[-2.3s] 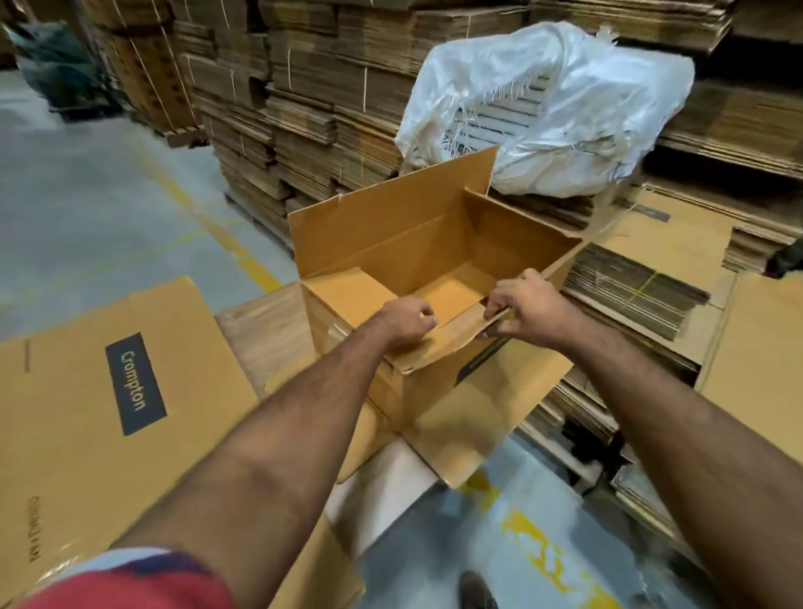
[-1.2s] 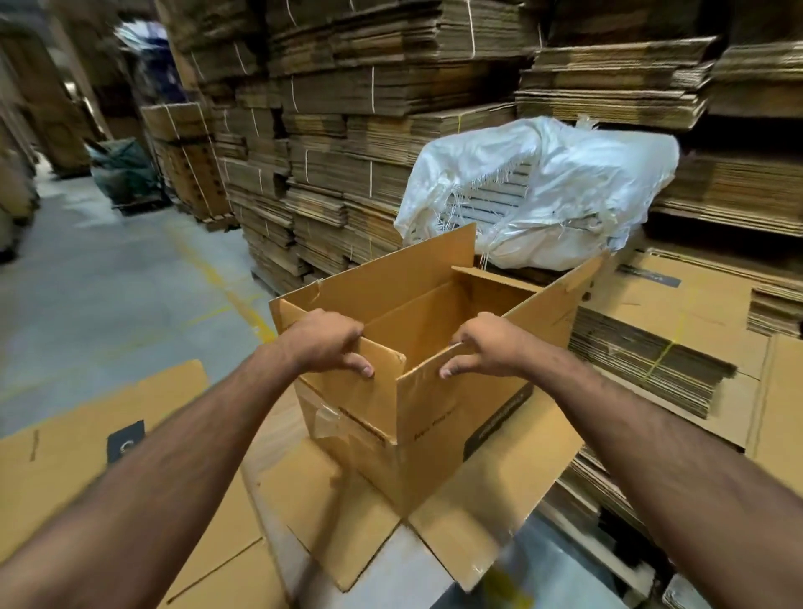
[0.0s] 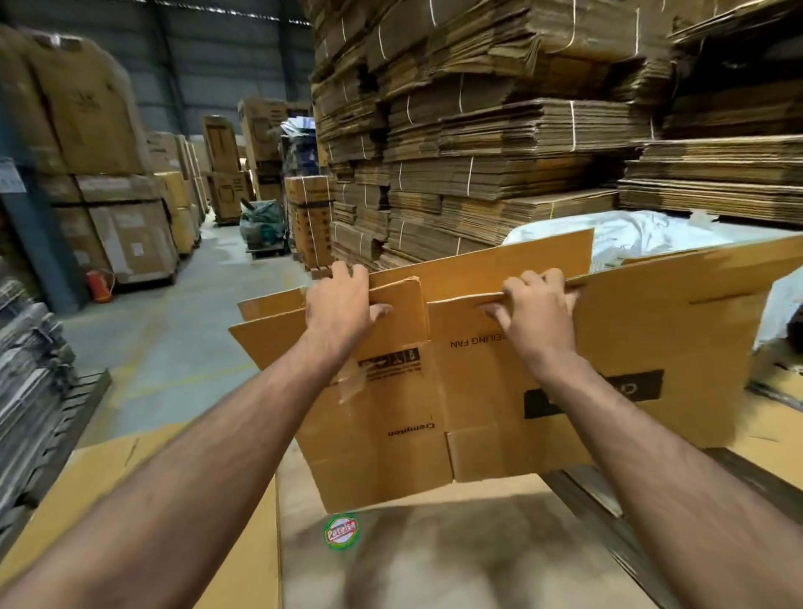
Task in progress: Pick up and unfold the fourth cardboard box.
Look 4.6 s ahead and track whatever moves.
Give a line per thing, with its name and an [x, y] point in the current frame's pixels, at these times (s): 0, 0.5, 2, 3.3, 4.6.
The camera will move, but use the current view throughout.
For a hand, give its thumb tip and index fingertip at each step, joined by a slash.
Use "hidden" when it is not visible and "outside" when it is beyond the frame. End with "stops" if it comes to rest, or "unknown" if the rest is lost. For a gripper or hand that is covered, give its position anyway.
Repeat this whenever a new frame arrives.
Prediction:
Crompton ceiling fan cardboard box: [502, 370] [510, 406] [460, 379] [280, 295] [151, 563]
left hand: [391, 305]/[355, 275] [408, 318]/[378, 299] [207, 387]/[215, 357] [33, 348]/[35, 341] outside
right hand: [482, 305]/[503, 299] [486, 317]/[513, 280] [385, 280]/[429, 275] [273, 404]/[256, 360] outside

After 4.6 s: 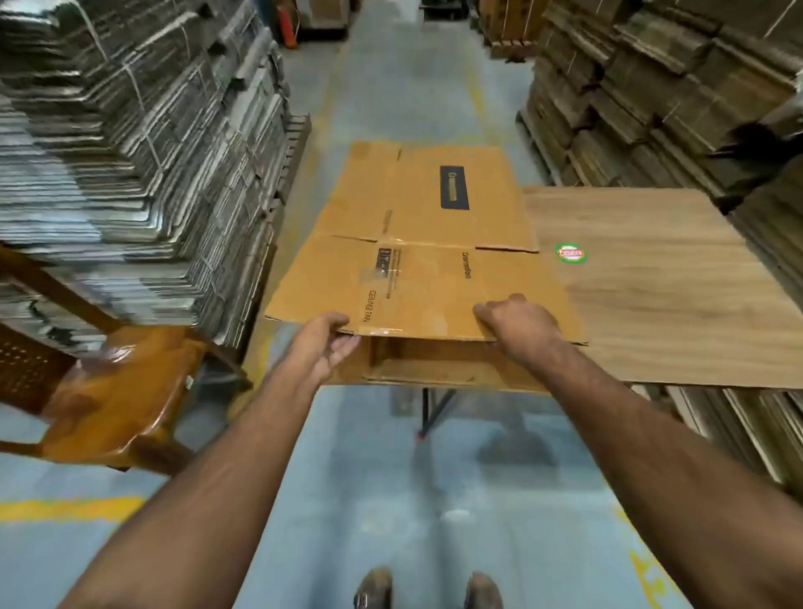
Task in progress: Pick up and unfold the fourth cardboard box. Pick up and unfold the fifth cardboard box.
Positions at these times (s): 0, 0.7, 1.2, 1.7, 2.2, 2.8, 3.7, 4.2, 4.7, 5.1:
Crompton ceiling fan cardboard box: [424, 232] [433, 242] [434, 246] [434, 250] [438, 252] [438, 252] hidden hidden hidden hidden
left hand: [346, 322]/[347, 322] [342, 378]/[274, 353] [346, 384]/[311, 330] [349, 381]/[318, 320] [412, 386]/[376, 325] outside outside outside outside outside
right hand: [492, 337]/[483, 314] [472, 393]/[478, 346] [486, 397]/[536, 347] [496, 397]/[538, 330] [467, 397]/[494, 339] outside outside outside outside outside

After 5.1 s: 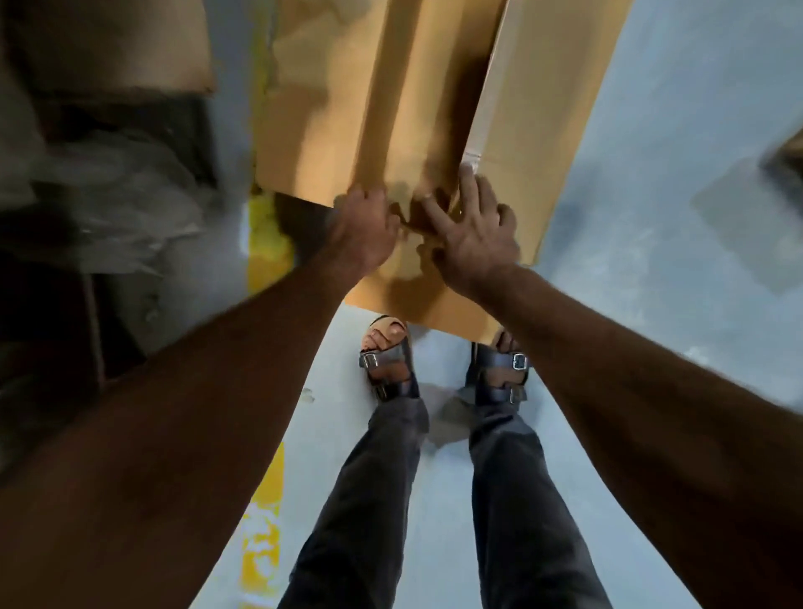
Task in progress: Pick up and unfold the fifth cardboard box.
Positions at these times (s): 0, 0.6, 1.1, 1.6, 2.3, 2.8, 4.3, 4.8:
Crompton ceiling fan cardboard box: [427, 88] [466, 91] [501, 74] [741, 80] hidden hidden hidden outside
left hand: [395, 216]/[379, 204] [323, 153]/[276, 164] [377, 150]/[356, 159] unknown
right hand: [427, 246]/[428, 190] [553, 249]/[546, 204] [653, 219]/[631, 206] unknown

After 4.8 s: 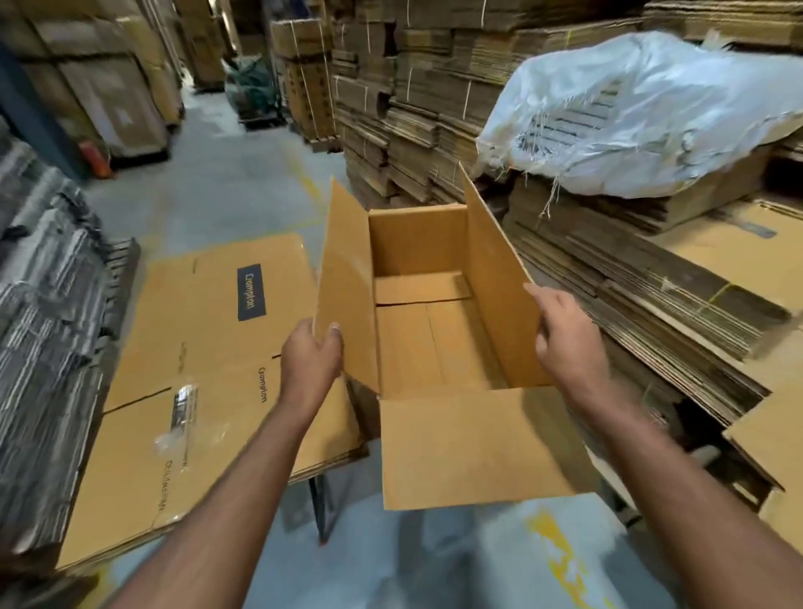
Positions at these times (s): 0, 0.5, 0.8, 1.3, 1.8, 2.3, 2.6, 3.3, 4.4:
Crompton ceiling fan cardboard box: [433, 333] [426, 307] [408, 285] [400, 274] [416, 270] [429, 271] [431, 270] [450, 231] [443, 250]
left hand: [332, 322]/[333, 324] [327, 299]/[326, 300] [327, 303]/[289, 283] [406, 323]/[389, 288] [405, 347]/[390, 290] [389, 340]/[404, 296] [462, 333]/[455, 320] [470, 256]/[464, 265] [416, 318]/[441, 361]
right hand: [545, 325]/[529, 284] [528, 293]/[514, 253] [536, 265]/[535, 223] [476, 309]/[521, 283] [482, 331]/[516, 281] [488, 332]/[508, 295] [495, 325]/[510, 295] [491, 274]/[535, 286] [458, 300]/[464, 240]

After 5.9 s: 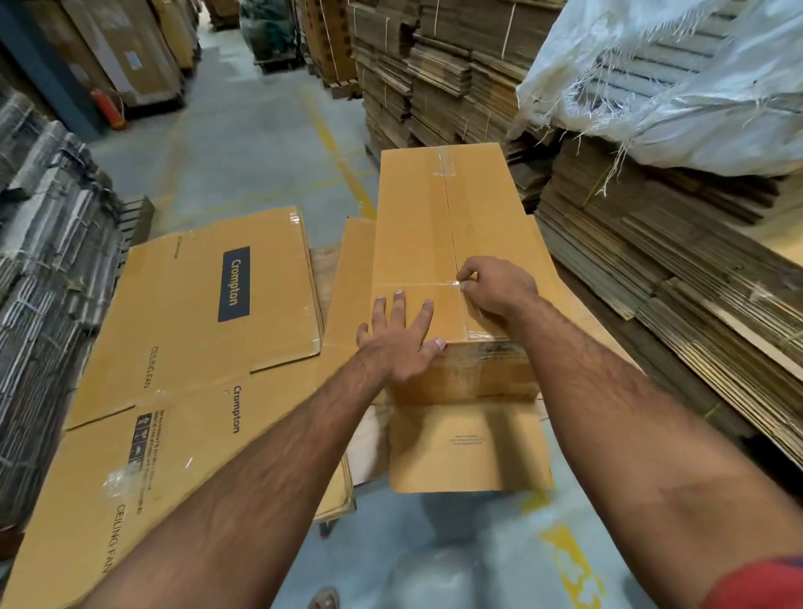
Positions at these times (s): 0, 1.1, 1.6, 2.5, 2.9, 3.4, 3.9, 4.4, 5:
Crompton ceiling fan cardboard box: [454, 270] [460, 279] [458, 278] [494, 293] [502, 293] [549, 305] [527, 277] [519, 280] [531, 294]
left hand: [440, 336]/[428, 299] [441, 336]/[426, 298] [461, 346]/[427, 297] [514, 349]/[505, 347] [518, 318]/[525, 313] [444, 282]/[402, 260] [461, 339]/[447, 318] [406, 320]/[423, 272] [482, 352]/[468, 294]
right hand: [462, 283]/[457, 281] [485, 354]/[476, 351] [494, 454]/[480, 438] [517, 343]/[519, 328] [525, 388]/[549, 339] [578, 326]/[607, 316] [467, 334]/[497, 284] [465, 371]/[479, 345] [573, 328]/[567, 314]

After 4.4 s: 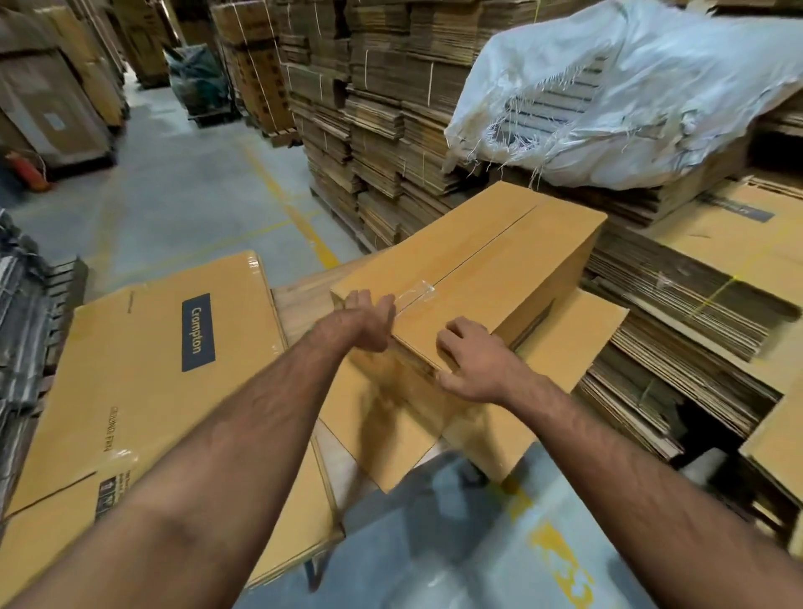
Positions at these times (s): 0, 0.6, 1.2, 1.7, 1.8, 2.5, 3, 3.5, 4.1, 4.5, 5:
Crompton ceiling fan cardboard box: [470, 289] [482, 299] [479, 304] [479, 304] [479, 304] [484, 307] [482, 307] [482, 311] [476, 317] [476, 317] [483, 318]
left hand: [377, 337]/[386, 293] [448, 356]/[428, 307] [451, 365]/[434, 311] [452, 365]/[435, 310] [451, 365]/[434, 311] [452, 367]/[435, 312] [459, 368]/[432, 313] [475, 371]/[433, 315] [465, 394]/[429, 329] [471, 369]/[422, 333] [500, 354]/[438, 323]
right hand: [436, 374]/[444, 350] [520, 324]/[514, 313] [483, 300]/[479, 301] [487, 301]/[481, 301] [487, 301]/[482, 302] [494, 423]/[490, 418] [498, 472]/[490, 463] [492, 528]/[487, 491] [471, 356]/[481, 326] [513, 321]/[506, 301] [577, 306]/[583, 278]

